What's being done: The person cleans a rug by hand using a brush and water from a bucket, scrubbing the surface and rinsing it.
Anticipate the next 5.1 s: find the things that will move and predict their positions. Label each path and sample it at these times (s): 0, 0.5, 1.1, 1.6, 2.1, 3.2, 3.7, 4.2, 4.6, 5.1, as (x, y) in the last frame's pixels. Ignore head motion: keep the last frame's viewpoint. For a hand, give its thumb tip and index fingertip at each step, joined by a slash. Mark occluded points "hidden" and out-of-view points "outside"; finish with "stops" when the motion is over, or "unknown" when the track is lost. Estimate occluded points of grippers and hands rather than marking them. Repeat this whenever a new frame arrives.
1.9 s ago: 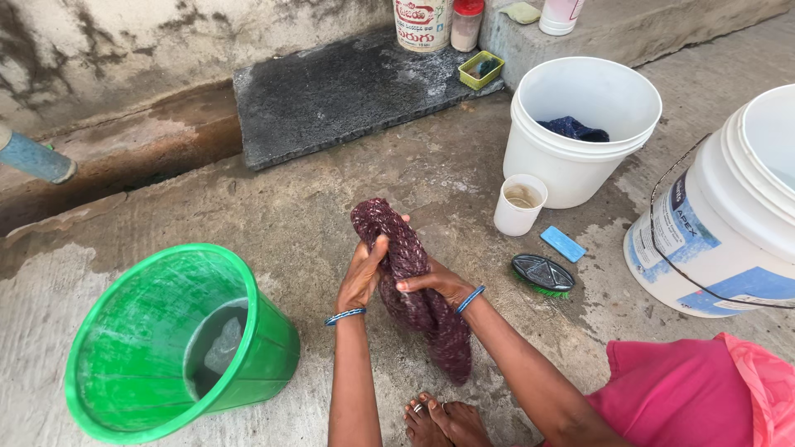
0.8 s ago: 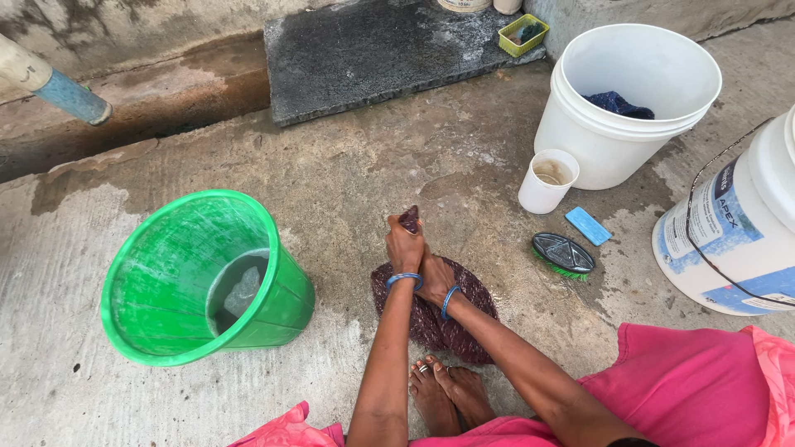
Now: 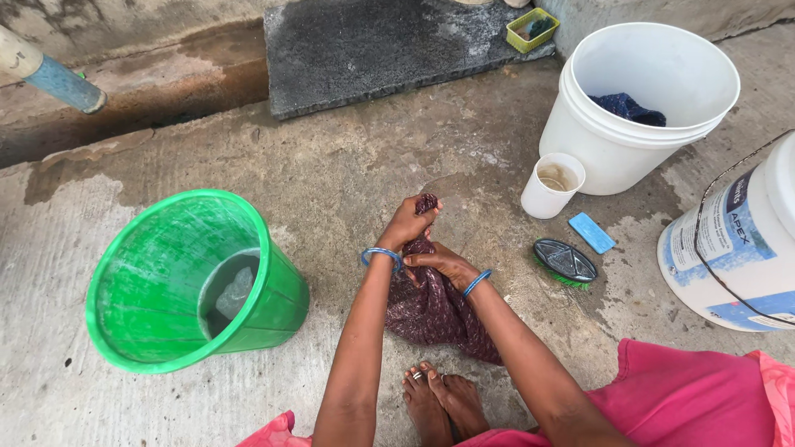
maroon speckled cloth: (429, 298) (425, 318) (416, 239) (416, 250) (413, 261) (383, 233) (392, 214) (405, 231) (417, 225) (401, 204)
left hand: (437, 212)/(440, 207) (420, 245)/(422, 226) (384, 127)/(369, 114) (388, 217)/(374, 189) (424, 230)/(405, 204) (363, 185)/(333, 175) (368, 202)/(340, 180) (423, 237)/(413, 222) (433, 238)/(413, 227) (419, 214)/(406, 204)
right hand: (407, 262)/(408, 260) (422, 246)/(395, 260) (436, 270)/(422, 229) (436, 265)/(409, 263) (396, 283)/(406, 263) (443, 261)/(414, 251) (407, 272)/(407, 245) (400, 279)/(407, 260) (411, 275)/(422, 265) (419, 278)/(420, 237)

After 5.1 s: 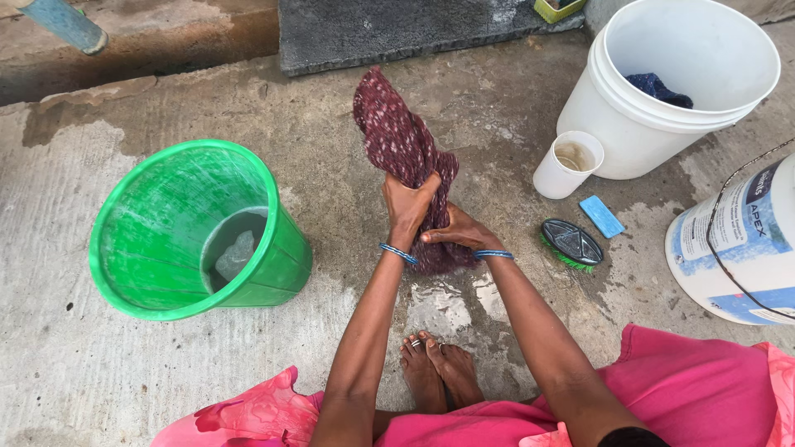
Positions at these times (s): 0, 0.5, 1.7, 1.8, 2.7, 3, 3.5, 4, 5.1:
maroon speckled cloth: (414, 164) (389, 140) (396, 183) (396, 181) (383, 178) (380, 186) (389, 195) (387, 197) (465, 159)
left hand: (433, 176)/(420, 165) (418, 152)/(382, 135) (429, 205)/(432, 209) (400, 188)/(414, 198) (392, 177)/(417, 161) (392, 183)/(414, 167) (442, 211)/(444, 212) (458, 217)/(449, 214) (435, 218)/(394, 174)
right hand: (425, 243)/(429, 201) (419, 240)/(422, 212) (429, 219)/(421, 223) (427, 215)/(421, 218) (445, 180)/(394, 201) (417, 207)/(396, 228) (433, 245)/(441, 242) (436, 248)/(452, 231) (490, 159)/(503, 105)

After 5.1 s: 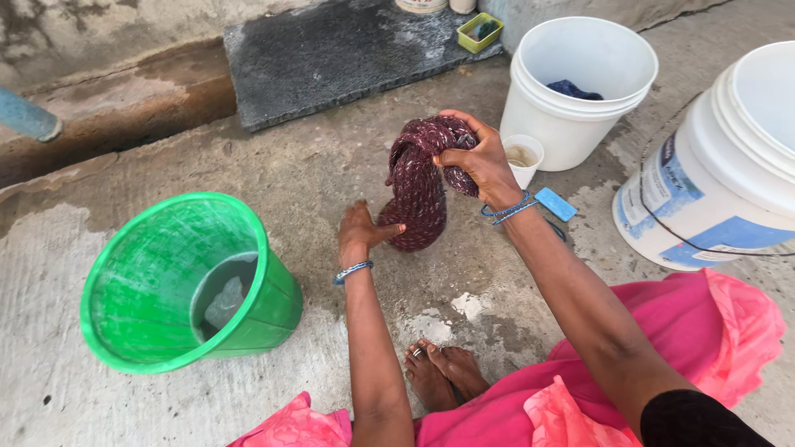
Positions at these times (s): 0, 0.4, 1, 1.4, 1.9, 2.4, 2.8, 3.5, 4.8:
maroon speckled cloth: (420, 174) (455, 184) (401, 217) (443, 222) (521, 114) (575, 78) (540, 79) (540, 79) hidden
black cloth with white dashes: (224, 304) (224, 304) (224, 304) (224, 304) (224, 304) (224, 304) (224, 304) (224, 304) (244, 291)
left hand: (405, 231)/(360, 201) (450, 208)/(435, 184) (400, 204)/(403, 179) (464, 215)/(471, 180) (538, 173)/(528, 121) (549, 139)/(550, 102) (557, 153)/(568, 124) (423, 157)/(426, 131) (289, 294)/(278, 280)
right hand: (437, 161)/(438, 117) (485, 165)/(486, 119) (441, 247)/(452, 172) (463, 214)/(485, 182) (588, 113)/(596, 101) (607, 79)/(634, 67) (555, 132)/(582, 95) (518, 124)/(531, 97) (281, 298)/(274, 280)

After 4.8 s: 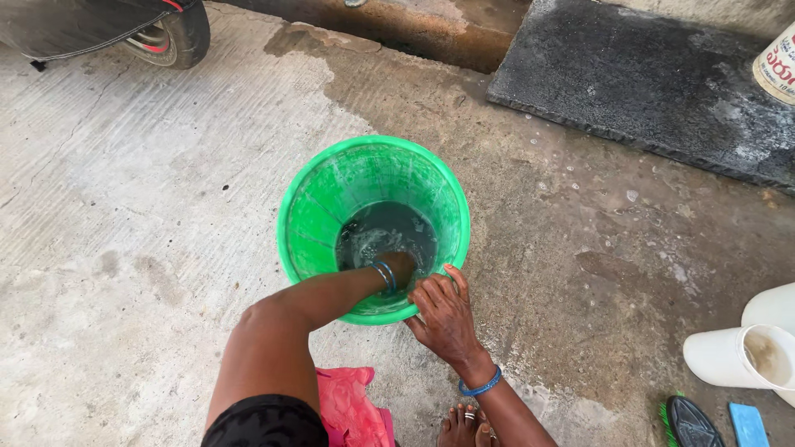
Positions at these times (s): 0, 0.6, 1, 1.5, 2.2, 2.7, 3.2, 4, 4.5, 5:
black cloth with white dashes: (379, 245) (389, 228) (386, 247) (400, 256) (393, 257) (364, 205) (357, 197) (383, 269) (395, 264) (395, 261)
left hand: (407, 279)/(408, 259) (391, 177)/(392, 161) (377, 227)/(378, 210) (406, 272)/(413, 224) (402, 236)/(402, 224) (353, 141)/(367, 114) (332, 115)/(346, 92) (396, 276)/(394, 253) (402, 241)/(400, 218) (401, 244)/(404, 227)
right hand: (404, 313)/(413, 296) (391, 297)/(410, 281) (386, 297)/(406, 282) (386, 304)/(404, 288) (393, 313)/(410, 297) (385, 299)/(403, 283) (384, 297)/(404, 283) (377, 286)/(397, 272) (390, 314)/(409, 299) (402, 333)/(423, 321)

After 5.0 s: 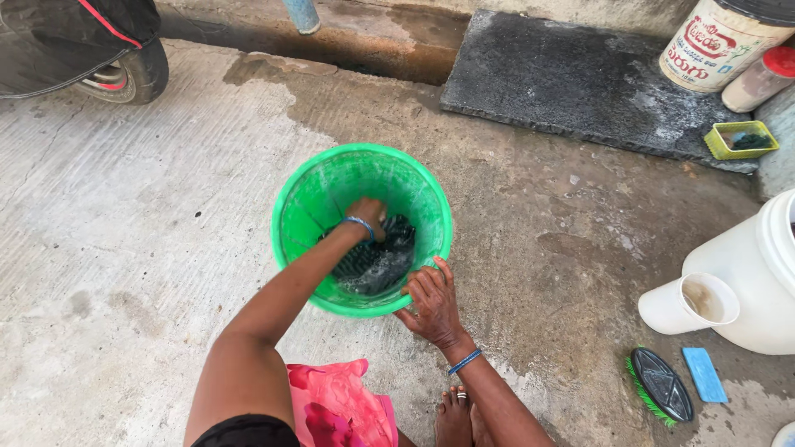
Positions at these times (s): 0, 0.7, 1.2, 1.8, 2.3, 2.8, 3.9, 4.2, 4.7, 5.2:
black cloth with white dashes: (375, 252) (366, 190) (378, 258) (372, 243) (367, 225) (373, 226) (377, 237) (372, 198) (346, 124) (344, 137)
left hand: (379, 235)/(380, 219) (344, 133)/(352, 113) (385, 244)/(383, 220) (382, 258)/(378, 252) (365, 186)/(376, 173) (368, 201)/(374, 179) (380, 221)/(374, 202) (358, 160)/(340, 120) (322, 73)/(292, 25) (322, 83)/(301, 44)
right hand: (388, 306)/(406, 292) (386, 305)/(402, 289) (379, 293)/(394, 277) (379, 299)/(392, 285) (380, 288)/(392, 265) (379, 283)/(392, 267) stops

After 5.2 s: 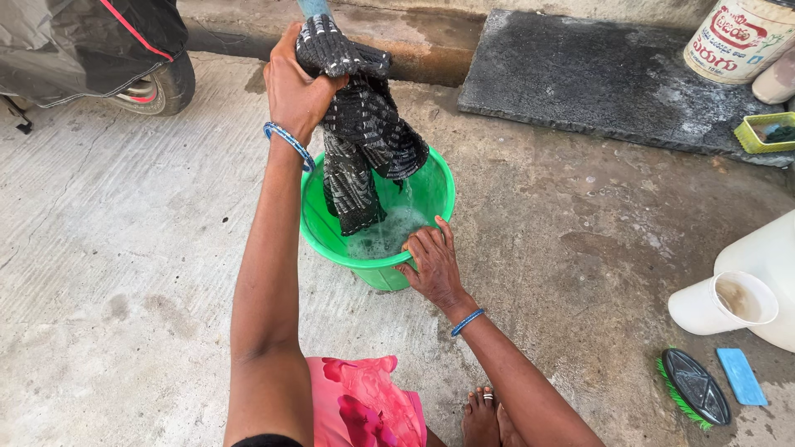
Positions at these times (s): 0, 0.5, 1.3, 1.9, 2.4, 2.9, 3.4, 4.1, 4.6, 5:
black cloth with white dashes: (364, 124) (370, 123) (369, 127) (368, 127) (427, 103) (747, 179) (563, 271) (582, 254) (578, 241) (540, 262)
left hand: (345, 72)/(326, 37) (357, 75)/(337, 33) (358, 74)/(336, 33) (358, 75)/(338, 41) (427, 36)/outside outside (500, 277)/(496, 257) (601, 212)/(584, 191) (586, 233)/(578, 240) (569, 256)/(555, 250)
right hand: (396, 265)/(406, 249) (395, 265)/(407, 251) (394, 266)/(407, 251) (395, 266)/(406, 250) (413, 241)/(445, 187) (617, 206)/(627, 186) (609, 328)/(625, 318) (639, 253)/(655, 253) (597, 243)/(598, 244) (572, 261)/(570, 266)

